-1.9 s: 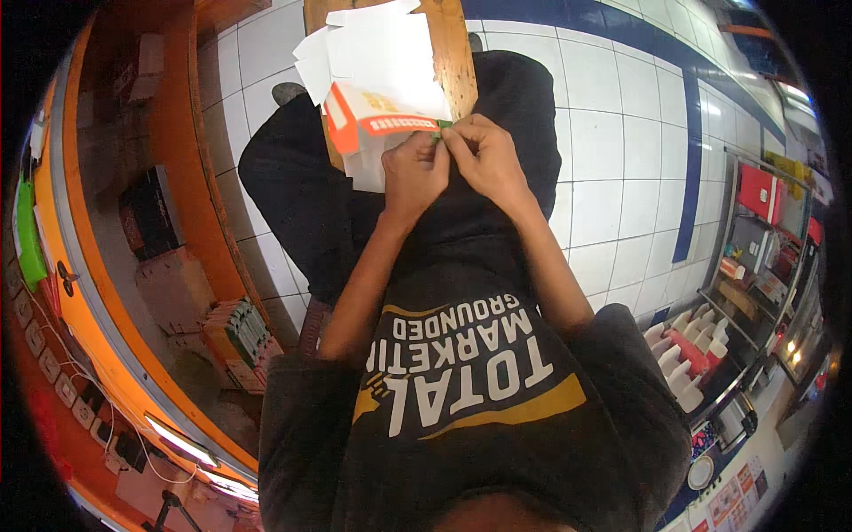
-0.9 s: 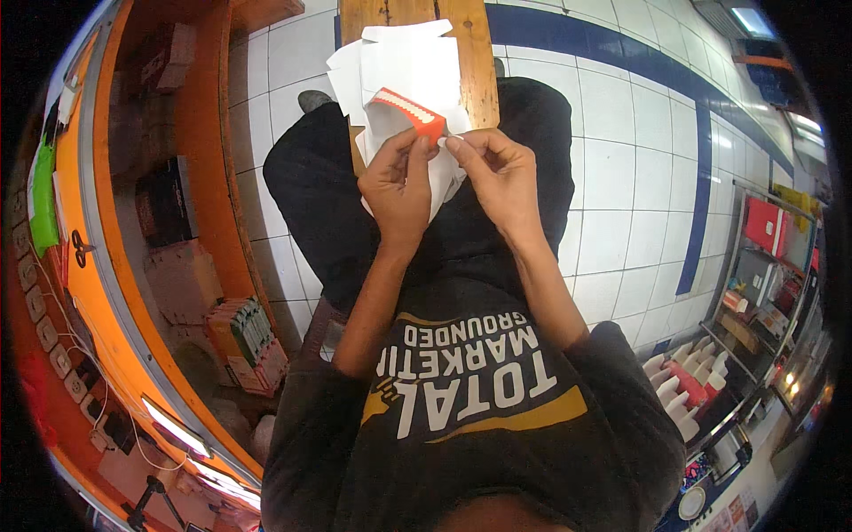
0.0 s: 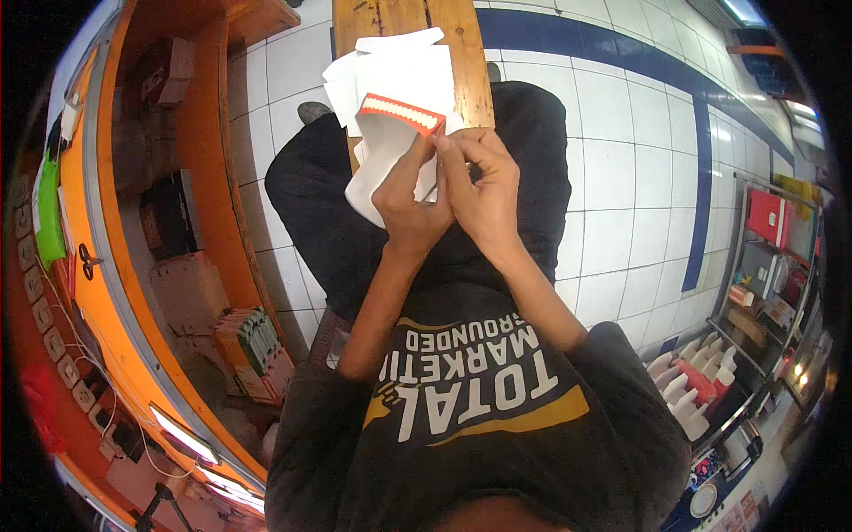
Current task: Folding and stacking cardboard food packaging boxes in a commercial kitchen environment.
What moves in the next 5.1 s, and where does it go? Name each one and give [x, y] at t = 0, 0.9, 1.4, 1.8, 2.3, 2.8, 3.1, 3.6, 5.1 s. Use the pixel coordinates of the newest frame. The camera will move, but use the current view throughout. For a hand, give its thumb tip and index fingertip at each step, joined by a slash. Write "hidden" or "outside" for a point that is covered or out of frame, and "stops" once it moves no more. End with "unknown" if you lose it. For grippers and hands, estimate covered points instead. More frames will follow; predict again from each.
printed clamshell food box: [397, 153] [444, 163] [418, 100] outside [398, 8] [393, 0] stops
printed clamshell food box: [405, 72] [405, 72] [405, 72] [405, 72] [405, 72] [391, 112] [398, 110] [429, 62] [429, 101]
left hand: [437, 153]/[428, 131] [411, 138]/[414, 133] [391, 127]/[365, 106] [390, 7]/outside [379, 4]/outside [362, 88]/[356, 80] [367, 71]/[361, 65] [396, 78]/[400, 76] [450, 85]/[453, 86]
right hand: [442, 147]/[442, 150] [461, 129]/[447, 137] [466, 51]/[441, 43] outside [397, 35]/[406, 17] [365, 57]/[377, 47] [392, 45]/[393, 41] [431, 79]/[432, 72] [468, 83]/[468, 69]

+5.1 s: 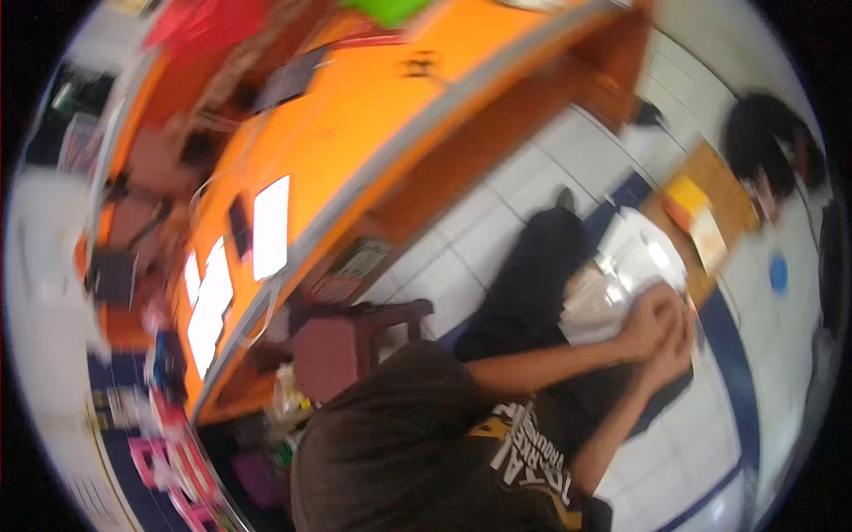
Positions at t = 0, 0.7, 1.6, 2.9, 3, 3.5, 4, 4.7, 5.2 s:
printed clamshell food box: [662, 309] [669, 300] [672, 340] [654, 368] [657, 371] [657, 376] [651, 350] [644, 340] [623, 366]
left hand: [672, 310]/[672, 312] [669, 329]/[679, 306] [603, 324]/[613, 319] [619, 338]/[631, 333] [618, 336]/[628, 332] [623, 335]/[632, 328] [615, 313]/[616, 300] [596, 313]/[599, 306] [592, 327]/[595, 326]
right hand: [678, 319]/[683, 310] [695, 299]/[687, 285] [645, 340]/[645, 330] [626, 349]/[638, 344] [626, 348]/[638, 345] [627, 354]/[637, 340] [577, 360]/[612, 338] [595, 331]/[593, 332] [596, 339]/[602, 334]

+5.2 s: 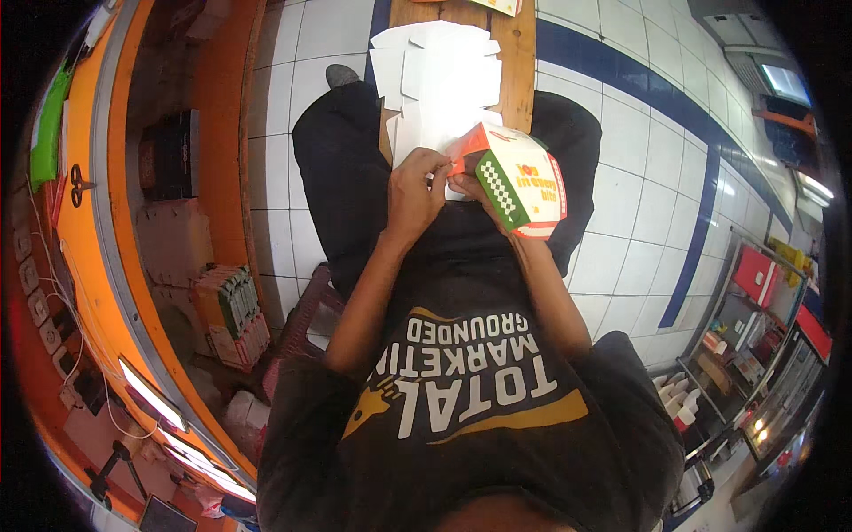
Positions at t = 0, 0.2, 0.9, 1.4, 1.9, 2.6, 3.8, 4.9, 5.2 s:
printed clamshell food box: [510, 177] [515, 174] [518, 144] [471, 108] [443, 120] [444, 110] [434, 136] [448, 138] [453, 136]
left hand: [445, 166]/[447, 163] [449, 166]/[450, 161] [457, 164]/[457, 160] [432, 149]/[428, 129] [450, 152]/[451, 152] [470, 166]/[473, 157] [482, 145]/[480, 146] [480, 162]/[487, 159] [485, 164]/[488, 167]
right hand: [462, 172]/[466, 161] [455, 178]/[467, 157] [462, 155]/[459, 148] [493, 146]/[485, 152] [487, 162]/[485, 164] [488, 166]/[489, 166] [501, 163]/[500, 139] [496, 159]/[500, 149] [494, 163]/[500, 155]

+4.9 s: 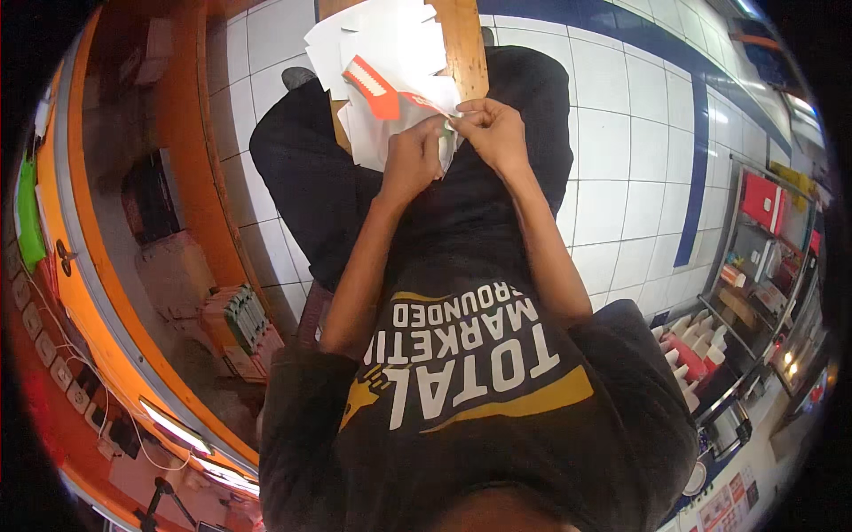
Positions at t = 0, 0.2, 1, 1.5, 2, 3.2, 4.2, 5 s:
printed clamshell food box: [402, 113] [408, 111] [415, 106] [412, 104] [405, 103] [413, 102] [385, 97] [384, 91]
left hand: [439, 130]/[447, 125] [445, 131]/[451, 133] [451, 131]/[456, 122] [451, 133]/[452, 108] [450, 123]/[454, 101] [458, 127]/[451, 120] [417, 100]/[414, 86] [441, 110]/[427, 82]
right hand: [456, 123]/[460, 112] [457, 128]/[462, 118] [457, 125]/[466, 122] [462, 118]/[470, 118] [466, 112]/[476, 109] [465, 106]/[470, 90] [454, 102]/[451, 95] [443, 105]/[442, 97]

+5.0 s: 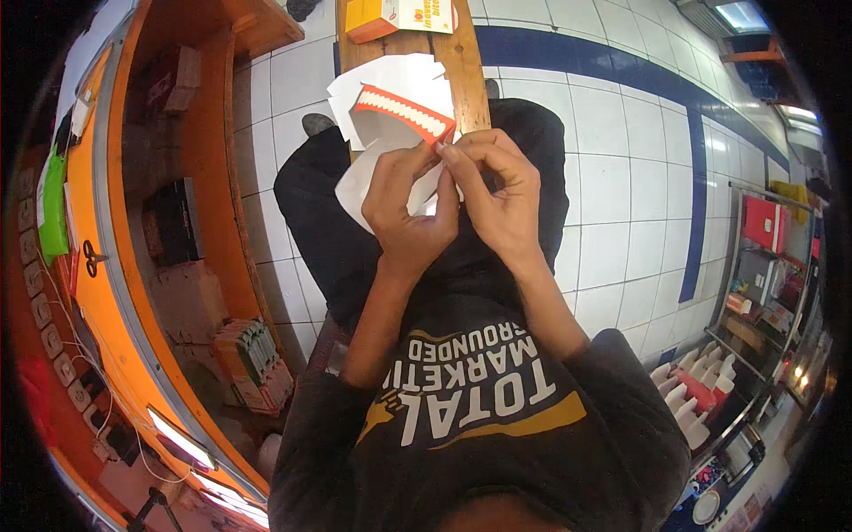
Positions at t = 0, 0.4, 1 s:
printed clamshell food box: [397, 149] [440, 141] [435, 166]
left hand: [445, 165]/[432, 142] [410, 165]/[408, 155] [410, 148]/[414, 144]
right hand: [446, 162]/[445, 154] [492, 133]/[506, 111] [443, 132]/[425, 133]

